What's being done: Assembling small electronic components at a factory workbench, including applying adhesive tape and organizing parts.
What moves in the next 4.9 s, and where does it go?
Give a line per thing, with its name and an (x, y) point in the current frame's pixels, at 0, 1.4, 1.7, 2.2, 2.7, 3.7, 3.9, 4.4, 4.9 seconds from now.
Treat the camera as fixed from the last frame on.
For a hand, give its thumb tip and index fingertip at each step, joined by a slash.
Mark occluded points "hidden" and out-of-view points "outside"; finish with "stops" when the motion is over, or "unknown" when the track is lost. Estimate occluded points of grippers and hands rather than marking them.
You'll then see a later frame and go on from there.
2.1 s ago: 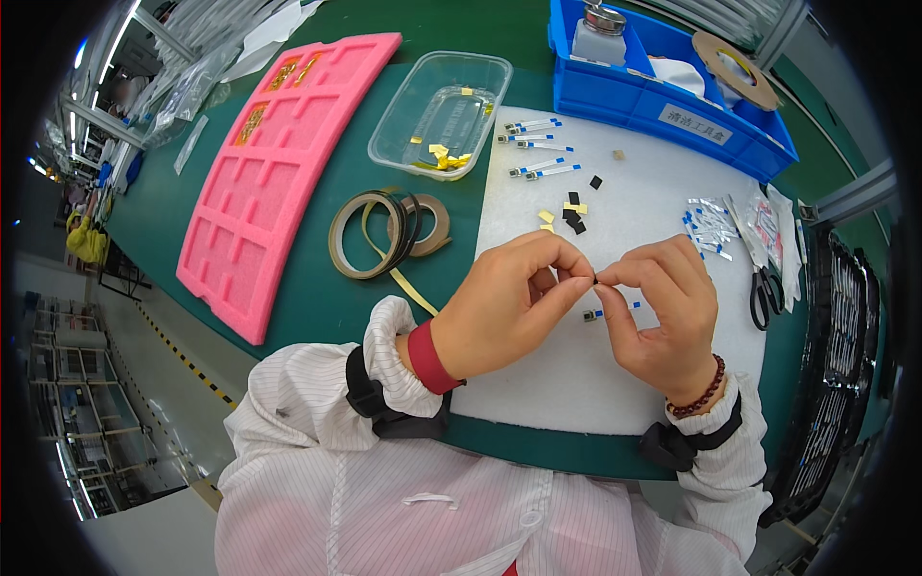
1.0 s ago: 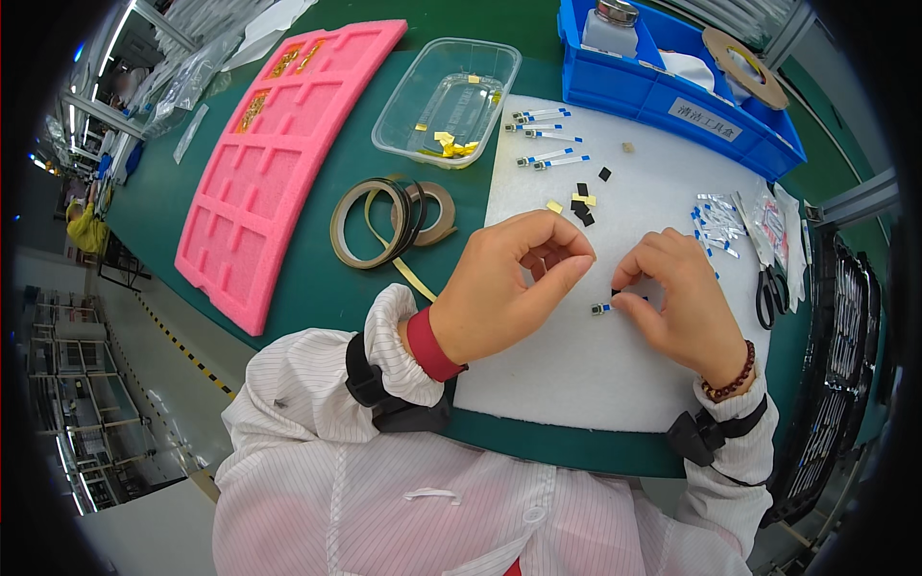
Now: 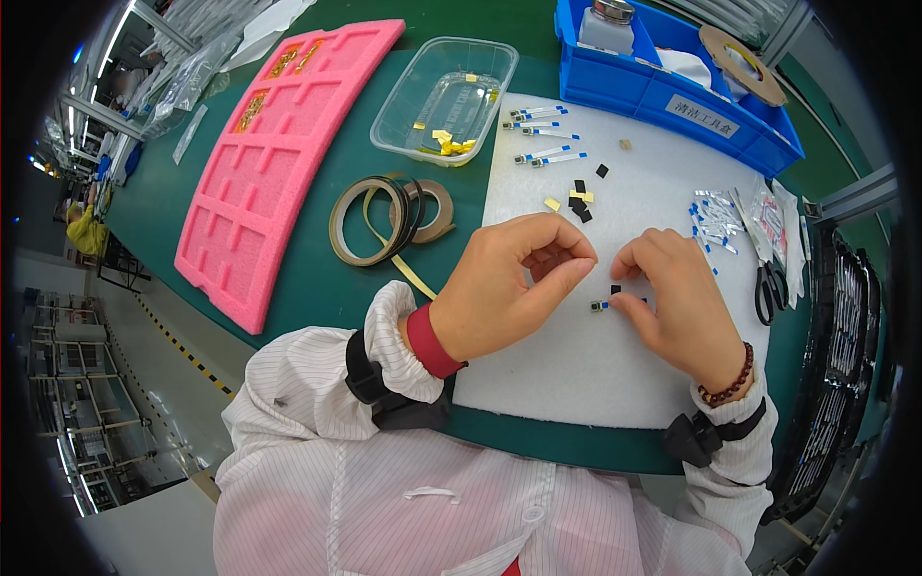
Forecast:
small black adhesive pad: (615, 289) (603, 273) (605, 273) (604, 274) (603, 273) (603, 273) (603, 273) (606, 267) (621, 240)
right hand: (623, 300)/(627, 280) (621, 283)/(623, 277) (620, 281)/(622, 275) (619, 282)/(621, 275) (621, 281)/(622, 275) (620, 283)/(620, 274) (620, 283)/(621, 276) (619, 272)/(622, 271) (632, 248)/(638, 247)

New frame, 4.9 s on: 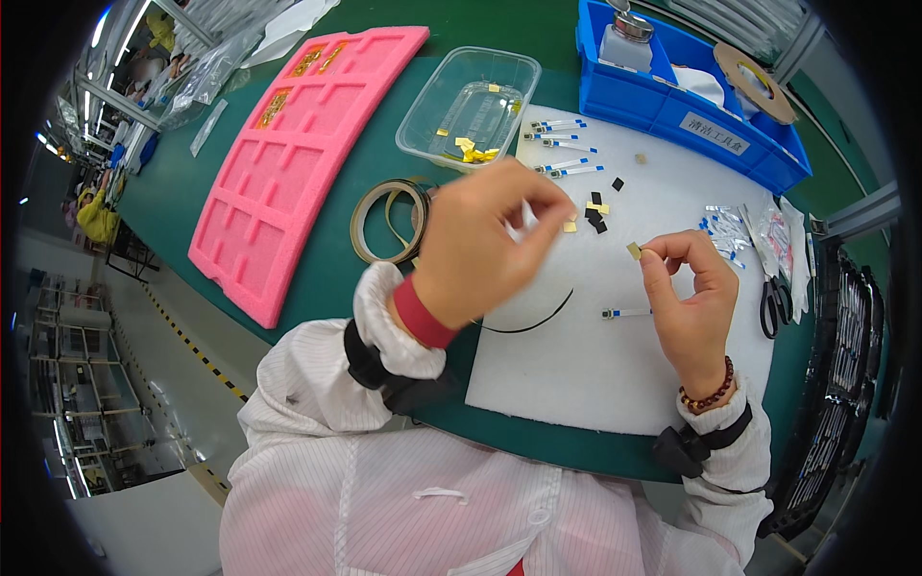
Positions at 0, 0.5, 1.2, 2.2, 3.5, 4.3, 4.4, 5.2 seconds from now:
small black adhesive pad: (635, 251) (621, 264) (634, 249) (624, 290) (615, 316) (612, 315) (613, 315) hidden
left hand: (559, 215)/(556, 206) (603, 277)/(602, 267) (448, 136)/(447, 125) (615, 300)/(610, 300) (583, 323)/(593, 315) (575, 340)/(602, 329) (576, 341)/(603, 328) (571, 348)/(599, 321)
right hand: (646, 259)/(652, 257) (630, 273)/(638, 276) (648, 257)/(651, 255) (631, 288)/(636, 277) (633, 313)/(637, 307) (626, 311)/(634, 306) (627, 311)/(635, 306) (623, 310)/(638, 297)

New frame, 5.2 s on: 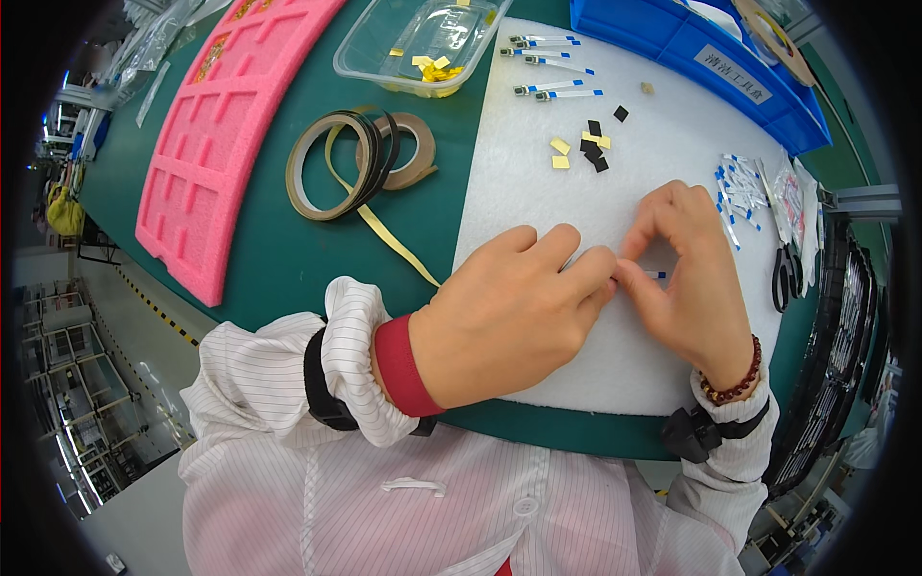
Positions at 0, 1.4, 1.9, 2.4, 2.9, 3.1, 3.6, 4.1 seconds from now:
white ribbon cable with connector: (644, 275) (616, 253) (640, 215) (808, 442) (781, 463) (780, 462) hidden hidden
left hand: (564, 314)/(599, 281) (592, 260)/(590, 253) (574, 256)/(579, 247) (562, 258)/(582, 241) (557, 250)/(572, 236) (557, 251)/(572, 237) (575, 264)/(587, 248) (586, 275)/(594, 253)
right hand: (626, 268)/(646, 255) (637, 235)/(648, 235) (670, 230)/(670, 219) (813, 444)/(814, 443) (781, 474)/(780, 472) (783, 472)/(782, 467) (795, 448)/(802, 445) (745, 245)/(751, 241)

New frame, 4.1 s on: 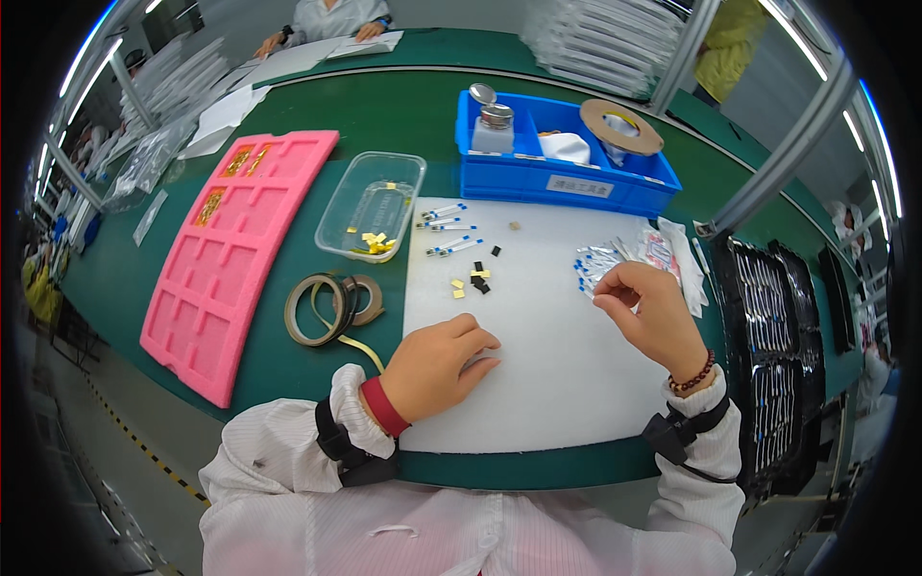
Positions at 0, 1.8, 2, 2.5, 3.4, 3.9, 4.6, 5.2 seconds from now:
small black adhesive pad: (458, 294) (514, 329) (512, 325) (509, 326) (509, 327) (507, 326) (505, 326) (516, 314)
left hand: (490, 362)/(492, 347) (498, 341)/(498, 335) (499, 339)/(498, 334) (501, 338)/(500, 335) (502, 339)/(501, 334) (500, 339)/(499, 333) (498, 339)/(498, 333) (490, 332)/(490, 325)
right hand: (600, 303)/(605, 299) (524, 333)/(529, 329) (521, 334)/(528, 328) (527, 332)/(526, 327) (527, 333)/(525, 326) (525, 332)/(525, 327) (523, 334)/(524, 328) (533, 317)/(536, 314)

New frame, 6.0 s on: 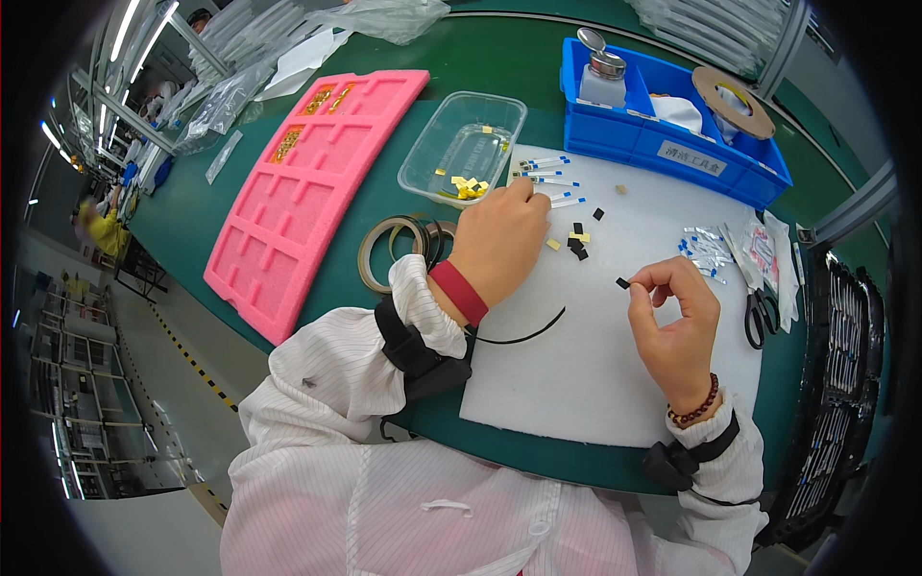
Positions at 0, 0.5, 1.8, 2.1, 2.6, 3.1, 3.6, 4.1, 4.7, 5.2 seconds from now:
small black adhesive pad: (622, 282) (620, 280) (630, 324) (623, 311) (621, 318) (624, 348) (628, 346) (616, 359) (609, 359) (608, 357)
white ribbon cable with connector: (563, 202) (565, 211) (606, 377) (606, 377) (606, 377) (606, 377) (607, 366) (608, 356) (601, 353) (601, 353)
left hand: (544, 224)/(539, 216) (537, 217)/(531, 206) (620, 336)/(618, 343) (613, 324)/(608, 323) (607, 332)/(606, 323) (576, 341)/(585, 331) (581, 368)/(588, 360) (590, 358)/(590, 351) (573, 365)/(582, 358) (571, 372)/(589, 362)
right hand: (639, 290)/(643, 288) (637, 289)/(640, 287) (633, 323)/(637, 316) (655, 301)/(659, 287) (633, 320)/(645, 312) (638, 343)/(647, 340) (639, 347)/(645, 343) (629, 359)/(635, 355) stops

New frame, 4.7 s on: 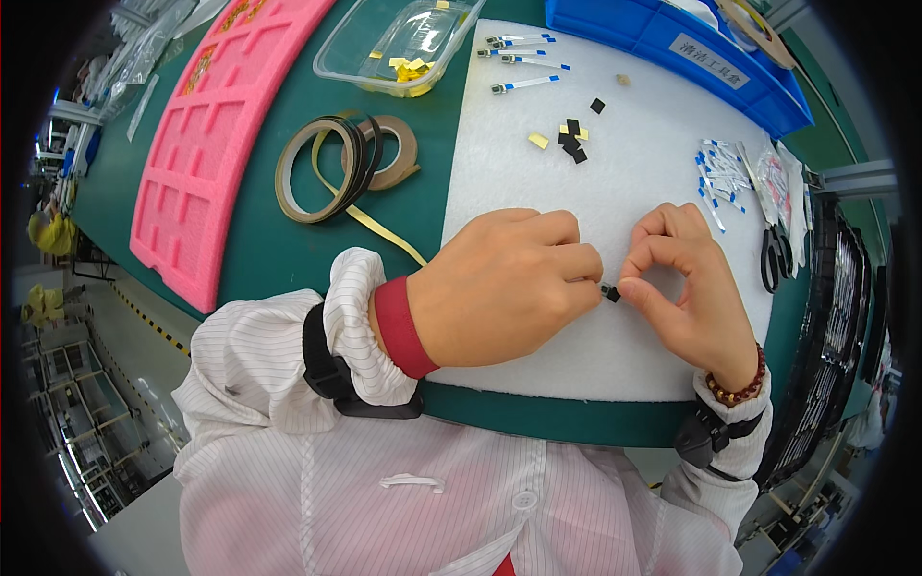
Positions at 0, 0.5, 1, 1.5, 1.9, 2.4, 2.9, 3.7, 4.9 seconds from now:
white ribbon cable with connector: (608, 291) (608, 291) (618, 295) (629, 300) (637, 304) (623, 284) (640, 240) (633, 225) (769, 252)
left hand: (568, 302)/(579, 293) (566, 313)/(589, 299) (562, 318)/(596, 294) (560, 319)/(593, 295) (575, 294)/(592, 287) (561, 285)/(578, 272) (545, 219)/(552, 217) (532, 209)/(533, 208) (537, 221)/(544, 223)
right hand: (631, 292)/(639, 284) (631, 292)/(641, 284) (626, 290)/(636, 282) (629, 287)/(653, 277) (632, 276)/(660, 270) (614, 251)/(632, 250) (617, 255)/(619, 228) (612, 239)/(616, 232) (737, 231)/(742, 233)

